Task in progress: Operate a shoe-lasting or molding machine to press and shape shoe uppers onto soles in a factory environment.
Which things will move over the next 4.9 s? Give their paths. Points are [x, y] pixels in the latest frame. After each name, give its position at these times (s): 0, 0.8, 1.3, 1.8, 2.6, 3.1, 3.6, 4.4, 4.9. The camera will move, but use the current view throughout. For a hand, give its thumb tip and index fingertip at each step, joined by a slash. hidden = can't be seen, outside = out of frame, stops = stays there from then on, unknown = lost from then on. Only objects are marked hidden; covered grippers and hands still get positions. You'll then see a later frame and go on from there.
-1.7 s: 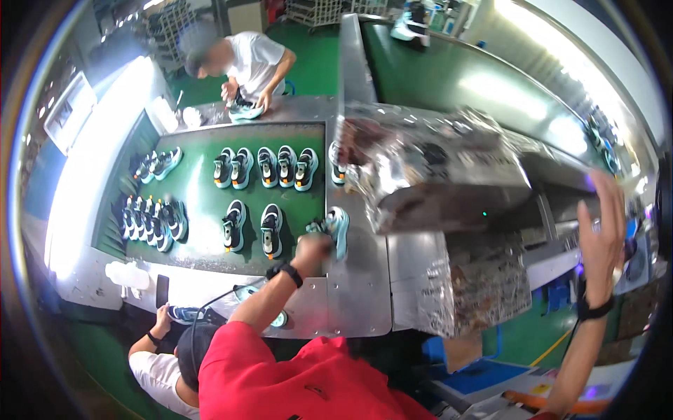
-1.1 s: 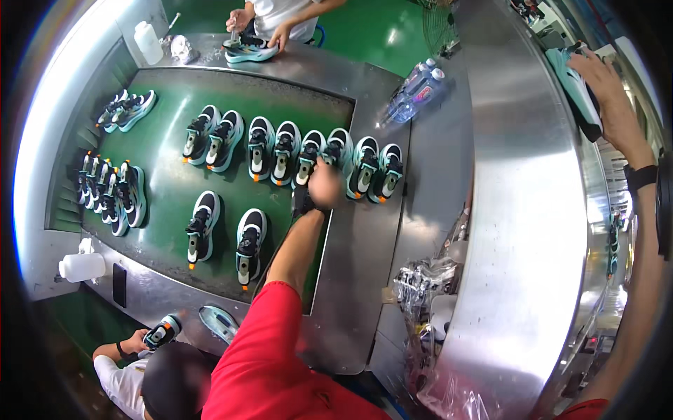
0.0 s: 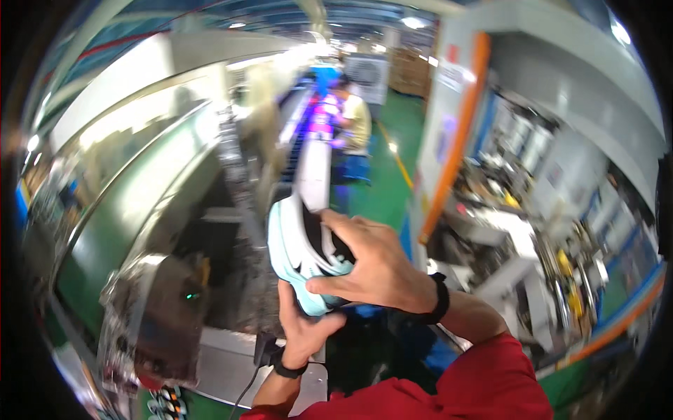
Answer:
black and turquoise sneaker: [310, 255] [555, 317] [572, 318] [517, 269] [523, 262] stops
black and turquoise sneaker: hidden [529, 264] [520, 267] [486, 268] [466, 297] [461, 302] [462, 313] [530, 315] [517, 314]
left hand: [334, 310]/[286, 267] [524, 274]/[512, 265] [520, 270]/[515, 268] [472, 284]/[466, 278] [448, 312]/[444, 315] [444, 315]/[440, 317] [444, 336]/[440, 333] [512, 325]/[505, 322] [497, 326]/[492, 327]
right hand: [313, 283]/[316, 214] [560, 326]/[568, 318] [578, 316]/[585, 312] [522, 260]/[527, 260] [438, 326]/[442, 322] [573, 196]/[578, 193] [565, 189]/[571, 185] unknown

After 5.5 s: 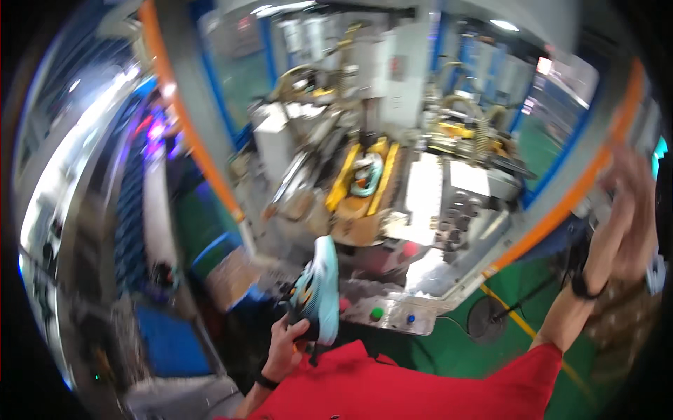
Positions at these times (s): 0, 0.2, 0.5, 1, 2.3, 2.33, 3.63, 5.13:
black and turquoise sneaker: [317, 294] [294, 320] [253, 363] outside outside outside hidden hidden
black and turquoise sneaker: hidden hidden hidden hidden hidden hidden [410, 240] [361, 169]
black and turquoise sneaker: hidden hidden hidden hidden hidden hidden [363, 178] [238, 258]
left hand: [305, 322]/[308, 310] [293, 345]/[293, 331] [255, 385]/[256, 378] outside outside outside [359, 199]/[344, 193] [226, 281]/[229, 281]
right hand: [621, 207]/[620, 165] [380, 388]/[334, 393] [197, 419]/outside unknown

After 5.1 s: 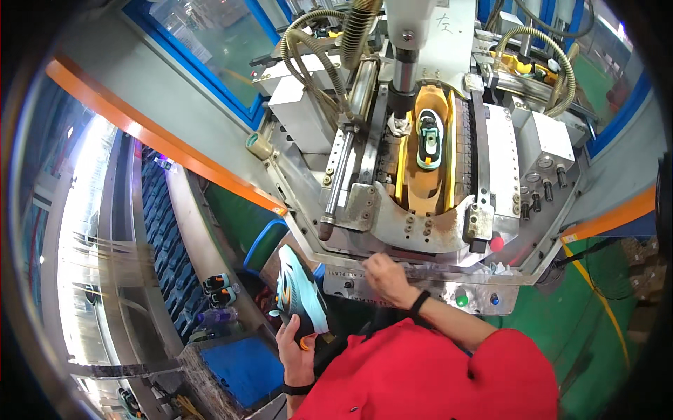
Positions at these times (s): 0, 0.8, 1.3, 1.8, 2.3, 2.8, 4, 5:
black and turquoise sneaker: [300, 294] [319, 319] [302, 374] outside outside outside hidden hidden
black and turquoise sneaker: hidden hidden hidden outside outside outside [465, 245] [456, 142]
black and turquoise sneaker: hidden hidden hidden hidden hidden hidden [441, 173] [388, 219]
left hand: [292, 317]/[295, 314] [313, 339]/[316, 331] [315, 382]/[315, 373] outside outside outside [427, 265]/[407, 223] [388, 247]/[389, 233]
right hand: [368, 273]/[368, 267] outside unknown

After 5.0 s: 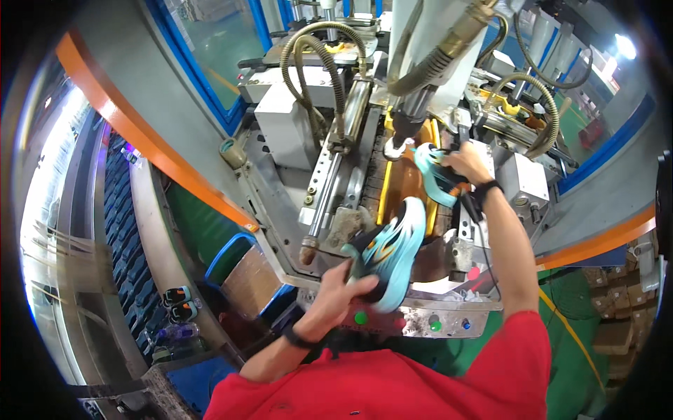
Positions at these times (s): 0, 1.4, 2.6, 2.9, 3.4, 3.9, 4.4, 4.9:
black and turquoise sneaker: [389, 253] outside outside outside outside stops
black and turquoise sneaker: hidden hidden hidden hidden outside [341, 338] [508, 273] [511, 193]
black and turquoise sneaker: hidden hidden hidden hidden hidden [474, 279] [423, 169] [418, 196]
left hand: [375, 277]/[374, 262] outside outside outside outside [323, 358]/[325, 324] [421, 183]/[394, 175] [406, 200]/[406, 200]
right hand: [447, 162]/[459, 153] [248, 306]/[244, 301] unknown

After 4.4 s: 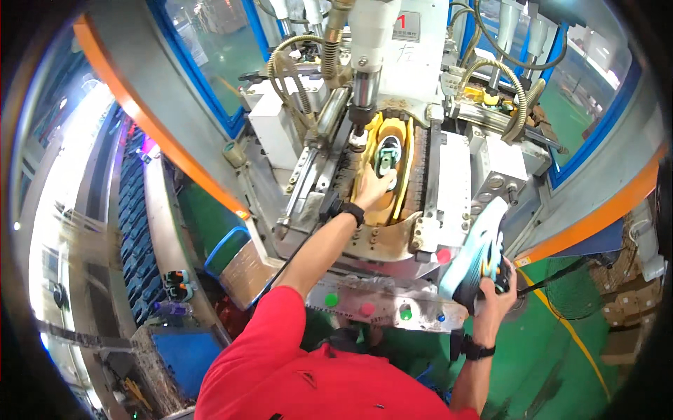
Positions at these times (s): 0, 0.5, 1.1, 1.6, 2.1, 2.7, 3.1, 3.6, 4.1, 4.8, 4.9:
black and turquoise sneaker: [478, 257] [481, 177] [390, 158] [387, 167] hidden hidden hidden hidden hidden hidden hidden
black and turquoise sneaker: [387, 157] [375, 177] [211, 297] [251, 372] outside outside outside hidden hidden hidden hidden
black and turquoise sneaker: hidden hidden hidden hidden hidden hidden hidden hidden [179, 316] [484, 270] [495, 276]
left hand: [391, 173]/[370, 168] [373, 187]/[375, 187] [229, 331]/[228, 321] [274, 370]/[275, 364] outside outside outside [164, 419]/[149, 401] [195, 350]/[186, 321] [410, 180]/[386, 166] [409, 176]/[385, 161]
right hand: [484, 277]/[498, 257] [480, 177]/[489, 170] [378, 158]/[390, 144] [328, 278]/[325, 275] [202, 286]/[200, 280] unknown

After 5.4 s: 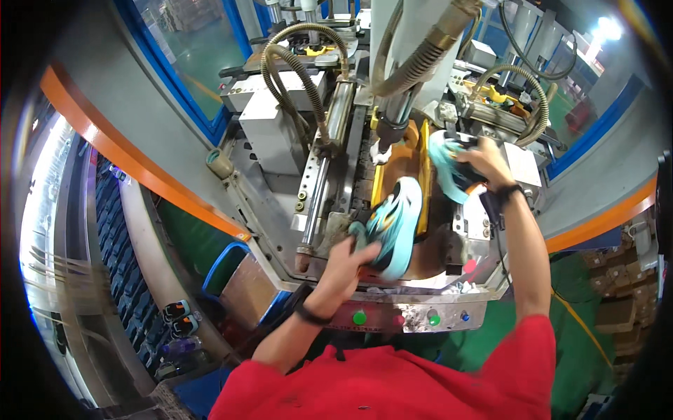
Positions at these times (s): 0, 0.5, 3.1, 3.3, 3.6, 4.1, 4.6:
black and turquoise sneaker: [391, 231] [258, 345] outside outside outside hidden hidden
black and turquoise sneaker: [454, 164] [398, 166] hidden hidden hidden hidden hidden
left hand: [377, 246]/[376, 235] [271, 372]/[258, 360] outside outside outside outside outside/[237, 400]
right hand: [463, 158]/[473, 151] [396, 165]/[405, 153] unknown

